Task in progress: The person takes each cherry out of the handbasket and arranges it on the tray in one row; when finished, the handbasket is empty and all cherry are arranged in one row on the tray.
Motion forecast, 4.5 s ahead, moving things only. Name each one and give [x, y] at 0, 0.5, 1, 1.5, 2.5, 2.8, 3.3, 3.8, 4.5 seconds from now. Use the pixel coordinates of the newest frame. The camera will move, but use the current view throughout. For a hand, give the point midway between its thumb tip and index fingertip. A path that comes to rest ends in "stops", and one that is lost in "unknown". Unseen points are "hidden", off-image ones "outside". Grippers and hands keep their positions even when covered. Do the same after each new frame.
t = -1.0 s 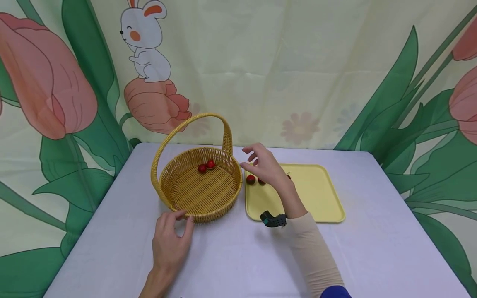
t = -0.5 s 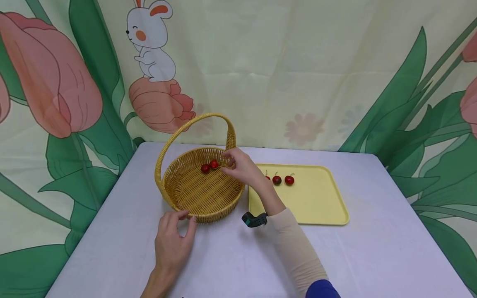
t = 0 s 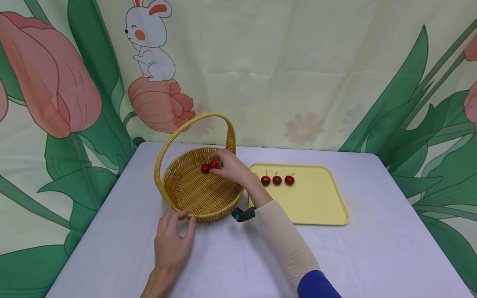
dark red cherry: [205, 169] [205, 169] [204, 168] [204, 168] [208, 158] [213, 154] [230, 155] [257, 161] [286, 168]
right hand: [212, 164] [203, 156] [202, 163] [204, 167] [207, 160] [212, 156] [230, 156] [255, 162] [287, 169]

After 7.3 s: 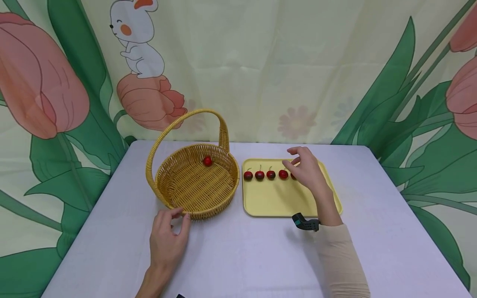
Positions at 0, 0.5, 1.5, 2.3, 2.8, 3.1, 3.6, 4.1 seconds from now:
right hand: [289, 157] [266, 148] [223, 145] [204, 151] [202, 160] [204, 165] [205, 167] [204, 163]

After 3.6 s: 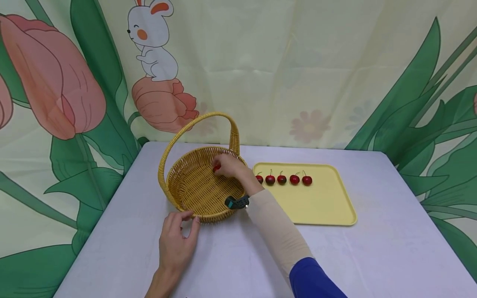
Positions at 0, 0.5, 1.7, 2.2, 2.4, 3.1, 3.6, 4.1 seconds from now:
bright red cherry: [217, 166] [216, 164] [251, 166] [281, 172] [293, 174] [317, 176] [320, 180] [321, 182]
right hand: [215, 170] [215, 166] [250, 169] [281, 174] [293, 175] [319, 177] [323, 180] [323, 182]

